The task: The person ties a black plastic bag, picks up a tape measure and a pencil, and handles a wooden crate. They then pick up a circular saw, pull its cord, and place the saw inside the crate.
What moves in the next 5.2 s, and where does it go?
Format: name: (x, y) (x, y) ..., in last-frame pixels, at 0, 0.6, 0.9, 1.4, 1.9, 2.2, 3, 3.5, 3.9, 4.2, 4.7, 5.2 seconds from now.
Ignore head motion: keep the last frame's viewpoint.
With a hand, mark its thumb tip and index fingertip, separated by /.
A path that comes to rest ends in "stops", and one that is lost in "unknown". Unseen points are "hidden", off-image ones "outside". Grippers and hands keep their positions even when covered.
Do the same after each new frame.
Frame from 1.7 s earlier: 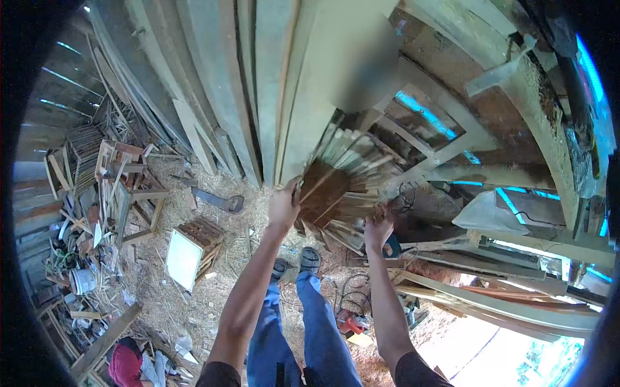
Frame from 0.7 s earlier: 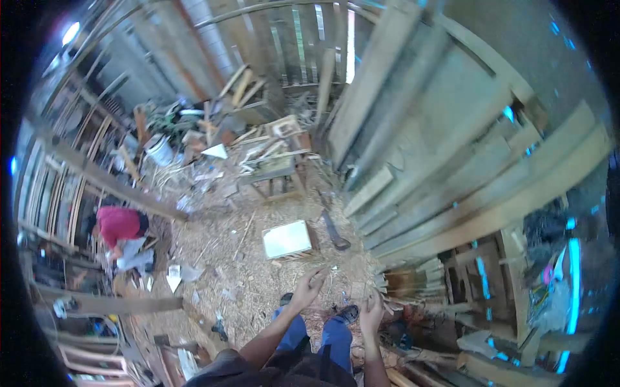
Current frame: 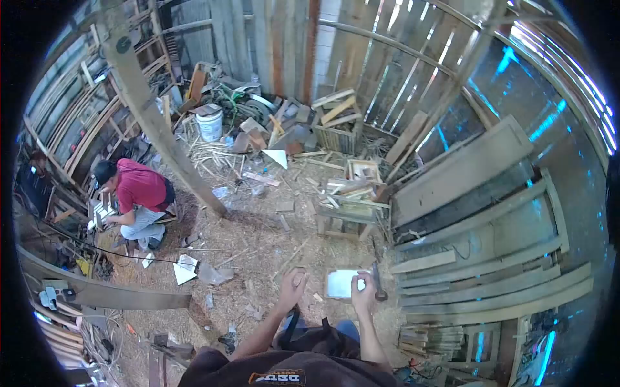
wooden frame box with white panel: (335, 106) (335, 106) (335, 106) (335, 106) (335, 106) (335, 106) (333, 101) (312, 103) (316, 104) (313, 114) (275, 140) (266, 164)
left hand: (308, 278)/(305, 275) (249, 184)/(248, 181) (269, 134)/(268, 134) (296, 100)/(296, 100) (311, 90)/(311, 91) (324, 93)/(322, 92) (324, 87)/(325, 83) (304, 86)/(305, 83) (299, 87)/(300, 84) (296, 93)/(297, 90) (268, 124)/(266, 122) (269, 130)/(267, 127)
right hand: (356, 278)/(359, 277) (298, 182)/(301, 180) (299, 132)/(302, 133) (319, 108)/(324, 108) (332, 95)/(336, 93) (342, 91)/(344, 86) (344, 91)/(344, 88) (324, 89)/(326, 85) (317, 86)/(321, 82) (314, 95)/(315, 90) (285, 119)/(283, 116) (283, 123)/(283, 120)

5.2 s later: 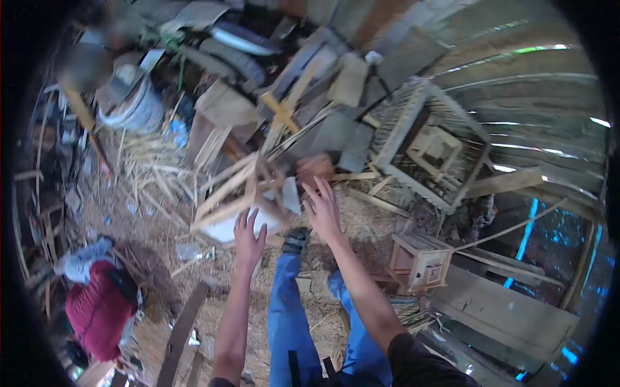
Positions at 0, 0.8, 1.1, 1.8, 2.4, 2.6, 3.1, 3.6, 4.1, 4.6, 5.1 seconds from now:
slatted wooden crate: (429, 147) (429, 147) (429, 147) (429, 147) (429, 147) (429, 147) (429, 147) (429, 147) (428, 152) (462, 187) (520, 319)
small wooden frame box: (434, 151) (434, 151) (430, 154) (426, 161) (267, 178) (242, 162) stops
left hand: (264, 226)/(256, 209) (449, 167)/(452, 154) (439, 167)/(443, 154) (399, 197)/(393, 172) (250, 246)/(238, 230) (245, 254)/(235, 240) (384, 224)/(384, 204) (428, 167)/(434, 143) (396, 144)/(406, 118) (441, 187)/(442, 156) (518, 337)/(553, 302)
right hand: (307, 203)/(305, 184) (446, 167)/(453, 153) (435, 162)/(439, 152) (459, 173)/(464, 166) (262, 193)/(254, 182) (275, 217)/(270, 204) (425, 226)/(431, 211) (469, 182)/(483, 169) (464, 177)/(480, 164) (506, 216)/(517, 198) (518, 375)/(534, 365)

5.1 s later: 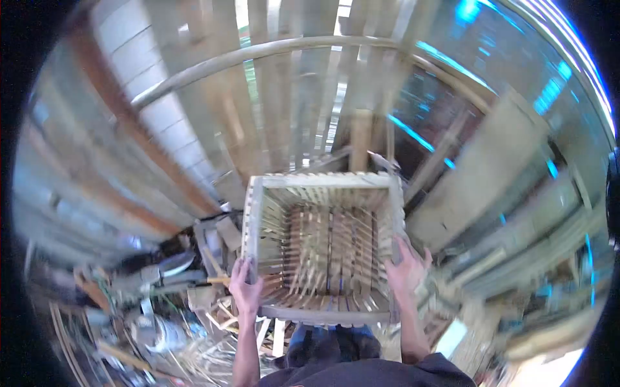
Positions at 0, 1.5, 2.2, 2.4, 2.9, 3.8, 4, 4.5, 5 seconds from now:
slatted wooden crate: (325, 248) (492, 381) (508, 357) (499, 351) (478, 341) stops
left hand: (259, 278)/(248, 259) (504, 368)/(511, 358) (520, 345)/(525, 337) (508, 344)/(512, 337) (490, 341)/(492, 335) (525, 361)/(524, 360) (524, 361)/(524, 360) (511, 361)/(511, 361) (517, 358)/(516, 357)
right hand: (392, 257)/(399, 234) outside (524, 379)/(532, 374) (520, 369)/(526, 364) (499, 357)/(504, 353) (518, 378)/(519, 378) (517, 375)/(518, 375) (502, 369)/(499, 374) (506, 367)/(505, 368)

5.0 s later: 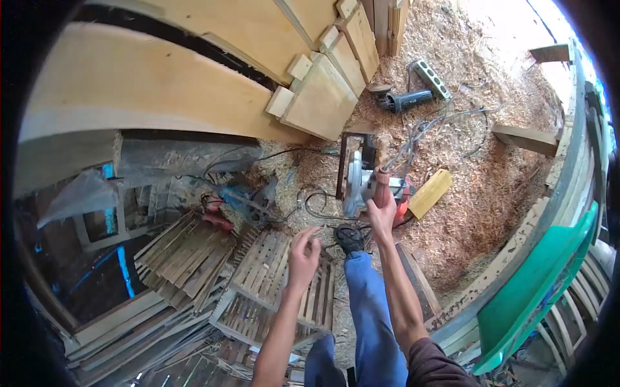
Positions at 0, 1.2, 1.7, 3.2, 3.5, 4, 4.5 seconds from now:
red and silver circular saw: (368, 181) outside (247, 383) (246, 350) (243, 371) (234, 385) (241, 374)
left hand: (318, 240)/(320, 228) outside outside (244, 365)/(233, 361) (243, 385)/(233, 383) outside (242, 380)/(237, 378)
right hand: (369, 199)/(376, 190) outside outside (304, 329)/(306, 326) (309, 331)/(302, 320) outside outside

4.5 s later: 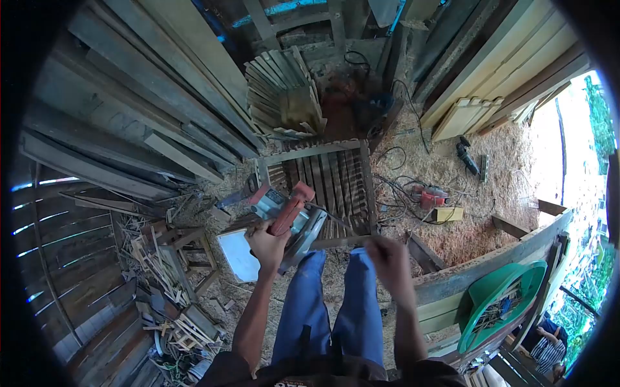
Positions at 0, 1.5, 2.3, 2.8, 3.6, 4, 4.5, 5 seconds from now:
red and silver circular saw: (289, 221) (290, 233) (293, 222) (301, 235) (289, 211) (287, 219) (275, 228) (309, 241)
left hand: (287, 229)/(278, 224) (289, 259)/(281, 244) (291, 246)/(284, 228) (309, 255)/(305, 239) (298, 229)/(280, 213) (284, 227)/(268, 219) (275, 247)/(259, 227) (309, 257)/(294, 242)
right hand: (366, 245)/(366, 244) (330, 205)/(339, 195) (371, 192)/(375, 191) (316, 212)/(318, 206) (296, 254)/(293, 240) (313, 259)/(317, 257) (370, 221)/(371, 212) (381, 221)/(387, 212)

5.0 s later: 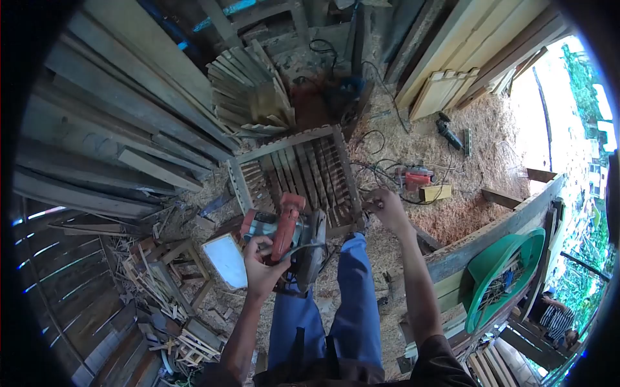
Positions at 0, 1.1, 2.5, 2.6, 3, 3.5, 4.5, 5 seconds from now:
red and silver circular saw: (286, 237) (426, 182) (313, 231) (309, 231) (312, 234) (317, 216) (272, 235) (279, 232)
left hand: (289, 254)/(270, 240) (419, 195)/(410, 180) (326, 257)/(277, 219) (323, 259)/(289, 218) (333, 262)/(333, 236) (317, 241)/(303, 230) (279, 260)/(265, 251) (294, 256)/(284, 231)
right hand: (363, 206)/(368, 196) (476, 217)/(478, 199) (329, 206)/(313, 192) (331, 199)/(318, 186) (305, 206)/(291, 194) (396, 184)/(396, 181) (308, 212)/(302, 197) (292, 257)/(278, 244)

